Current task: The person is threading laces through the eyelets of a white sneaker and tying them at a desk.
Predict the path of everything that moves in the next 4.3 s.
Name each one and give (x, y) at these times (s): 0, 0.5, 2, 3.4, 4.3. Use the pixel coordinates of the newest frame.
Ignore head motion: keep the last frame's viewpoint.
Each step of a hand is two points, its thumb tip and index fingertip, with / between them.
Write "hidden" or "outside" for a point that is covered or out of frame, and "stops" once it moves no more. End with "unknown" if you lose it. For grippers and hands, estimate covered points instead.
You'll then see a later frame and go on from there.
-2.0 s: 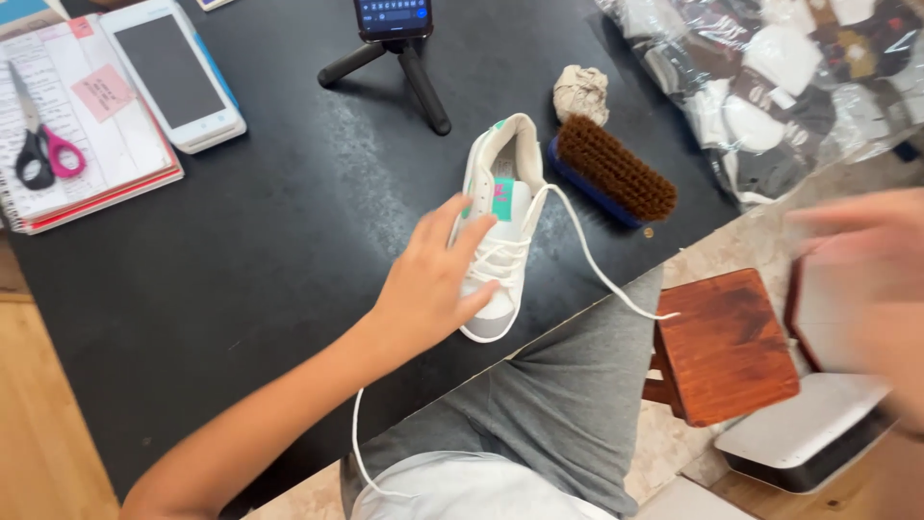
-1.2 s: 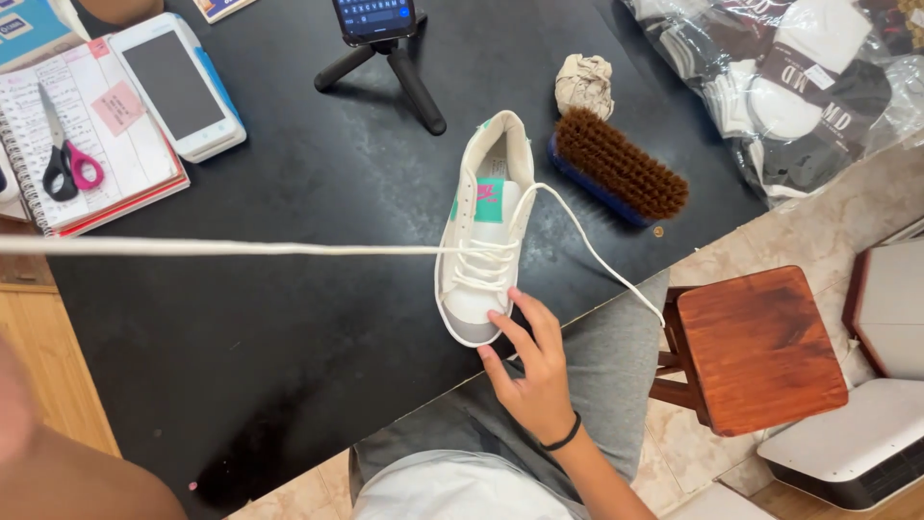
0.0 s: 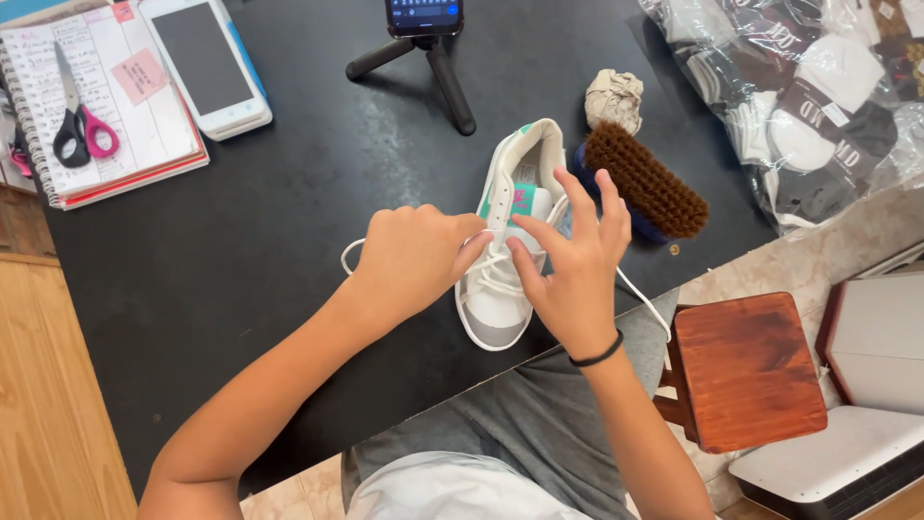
white sneaker with green accents: (508, 235) (509, 236) (505, 234) (494, 268) (522, 291)
white shoelace: (495, 264) (497, 269) (489, 266) (518, 277) (481, 411)
left hand: (478, 237)/(473, 233) (480, 231)/(463, 242) (488, 234)/(472, 215) (524, 227)/(489, 240) (904, 382)/(808, 367)
right hand: (513, 236)/(518, 224) (503, 238)/(511, 229) (495, 233)/(498, 233) (921, 165)/(903, 99) (575, 351)/(596, 356)

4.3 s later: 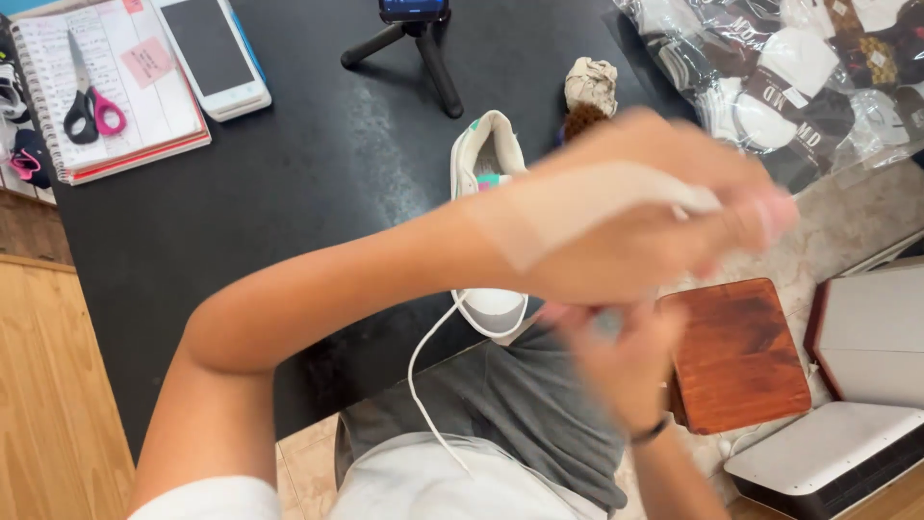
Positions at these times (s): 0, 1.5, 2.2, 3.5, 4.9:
white sneaker with green accents: (488, 195) (479, 217) (477, 212) (473, 218) (507, 193)
white shoelace: (455, 306) (478, 245) (480, 246) (484, 246) hidden
left hand: (781, 211)/(732, 249) (480, 220)/(481, 224) (492, 223)/(498, 221) (497, 223)/(500, 230) (516, 239)/(513, 183)
right hand: (553, 305)/(572, 309) (539, 223)/(535, 222) (519, 224)/(518, 226) (512, 179)/(519, 176) unknown

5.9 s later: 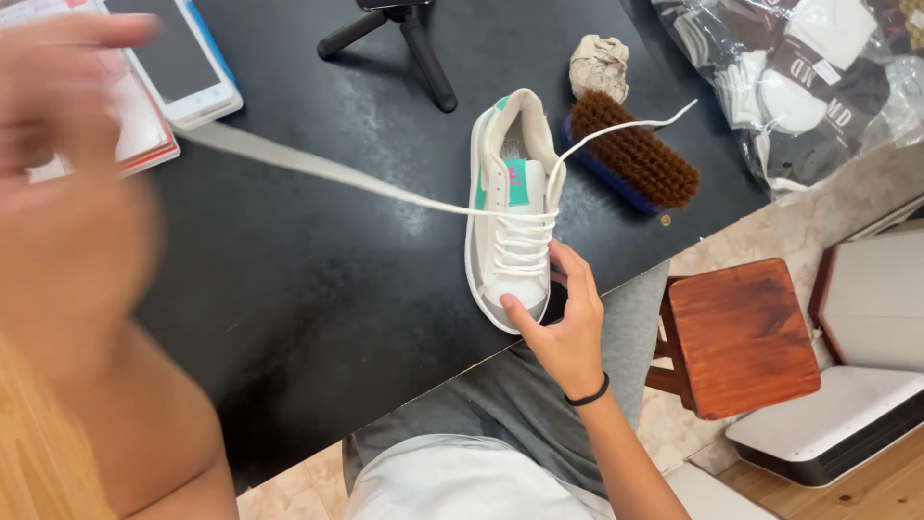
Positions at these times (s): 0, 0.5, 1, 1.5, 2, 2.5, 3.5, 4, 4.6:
white sneaker with green accents: (515, 211) (504, 213) (497, 212) (484, 212) (482, 207) (489, 202) (487, 202) (486, 205) (492, 209)
white shoelace: (523, 237) (514, 240) (510, 243) (508, 243) (509, 240) (508, 243) (506, 235) (503, 242) (505, 249)
left hand: (110, 111)/(131, 136) (479, 206)/(472, 204) (477, 194)/(479, 215) (505, 206)/(493, 206) (491, 205)/(487, 205) (482, 197)/(488, 213) (475, 192)/(469, 206) (476, 197)/(482, 205) (465, 201)/(479, 215)
right hand: (508, 297)/(551, 244) (525, 199)/(527, 193) (509, 203)/(504, 196) stops

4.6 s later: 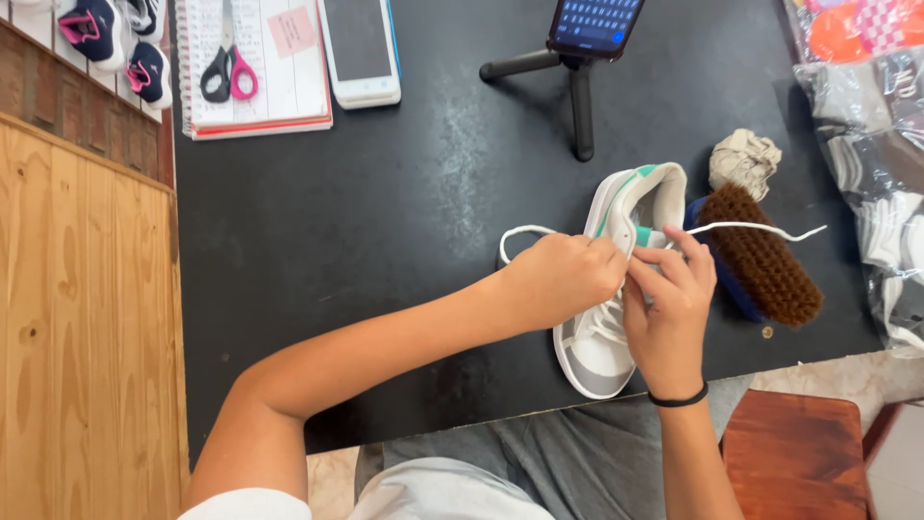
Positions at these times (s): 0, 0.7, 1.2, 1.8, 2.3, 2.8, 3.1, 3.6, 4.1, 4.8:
white sneaker with green accents: (615, 279) (617, 293) (601, 290) (649, 303) (649, 303) (665, 306) (608, 281) (610, 276) stops
white shoelace: (606, 318) (626, 305) (608, 301) (666, 324) (873, 455) (639, 321) (610, 310) (622, 307) (620, 298) (610, 309)
left hand: (583, 259)/(595, 277) (634, 270)/(611, 266) (640, 253)/(609, 251) (662, 223)/(635, 259) outside (724, 299)/(753, 242) (640, 284)/(651, 266) (643, 276)/(637, 273) (639, 268)/(654, 256) (652, 276)/(667, 269)
right hand: (625, 271)/(620, 261) (734, 259)/(711, 268) outside (686, 265)/(714, 210) (533, 471)/(534, 427) outside/(897, 348) outside/(903, 328) (751, 271)/(743, 276) (672, 274)/(665, 273) (674, 284)/(670, 291)

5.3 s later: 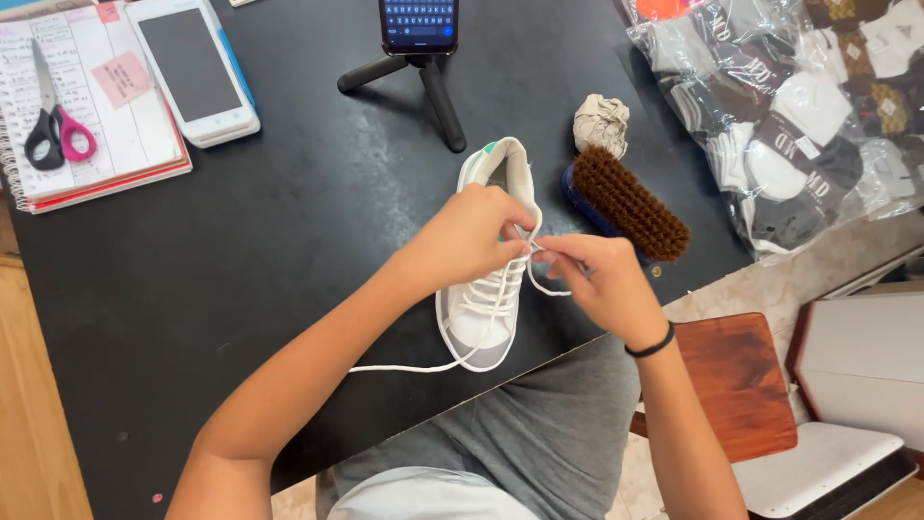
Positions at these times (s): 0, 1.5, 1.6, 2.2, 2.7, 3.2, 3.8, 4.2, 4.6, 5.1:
white sneaker with green accents: (488, 256) (491, 262) (491, 259) (510, 250) (515, 259) (502, 254) (500, 255) (500, 251) (497, 252) (493, 253)
white shoelace: (494, 289) (495, 294) (497, 292) (529, 289) (520, 278) (511, 274) (504, 272) stops
left hand: (522, 249)/(536, 236) (528, 248)/(518, 183) (524, 245)/(514, 179) (548, 264)/(535, 206) (489, 238)/(504, 246) (195, 28)/(254, 54) (476, 226)/(499, 223) (476, 217)/(488, 221) (475, 225)/(498, 228) (481, 224)/(516, 209)
right hand: (546, 252)/(535, 248) (526, 242)/(525, 242) (520, 234)/(521, 237) (860, 74)/(816, 110) (572, 299)/(588, 263) (501, 320)/(536, 270) (511, 221)/(509, 214) (499, 223)/(497, 215) stops

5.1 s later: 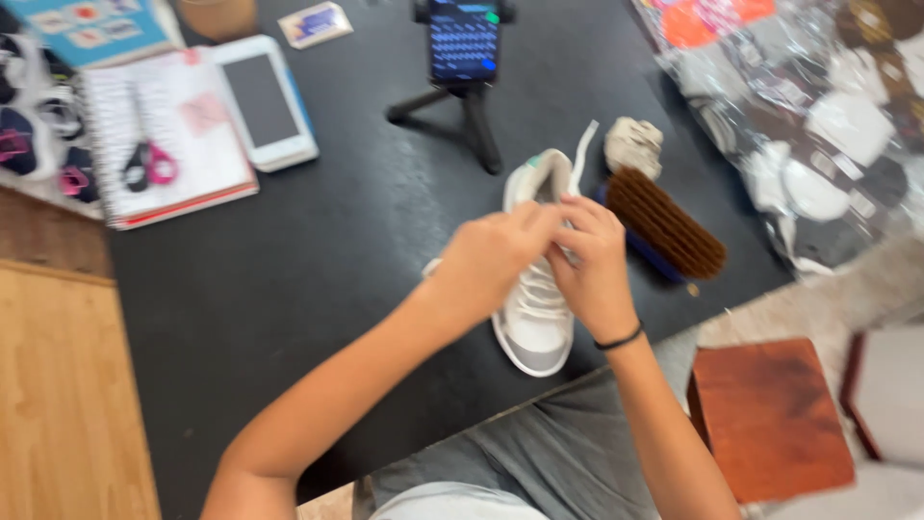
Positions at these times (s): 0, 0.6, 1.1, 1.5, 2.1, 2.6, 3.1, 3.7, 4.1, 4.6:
white shoelace: (539, 289) (539, 287) (543, 292) (540, 295) (536, 282) (536, 284) (535, 282) (537, 284) (546, 278) (557, 284)
left hand: (521, 240)/(555, 226) (495, 242)/(523, 230) (517, 233)/(530, 240) (530, 233)/(538, 244) (522, 228)/(517, 227) (526, 229)/(518, 236) (529, 228)/(513, 231) (531, 239)/(513, 210) (548, 211)/(545, 218) (559, 230)/(536, 243)
right hand: (536, 238)/(537, 236) (537, 242)/(534, 238) (541, 239)/(537, 243) (537, 240)/(532, 244) (536, 238)/(532, 237) (530, 242)/(530, 234) (529, 240)/(532, 232) (533, 241)/(536, 228) (572, 218)/(574, 222) (699, 125)/(675, 113)

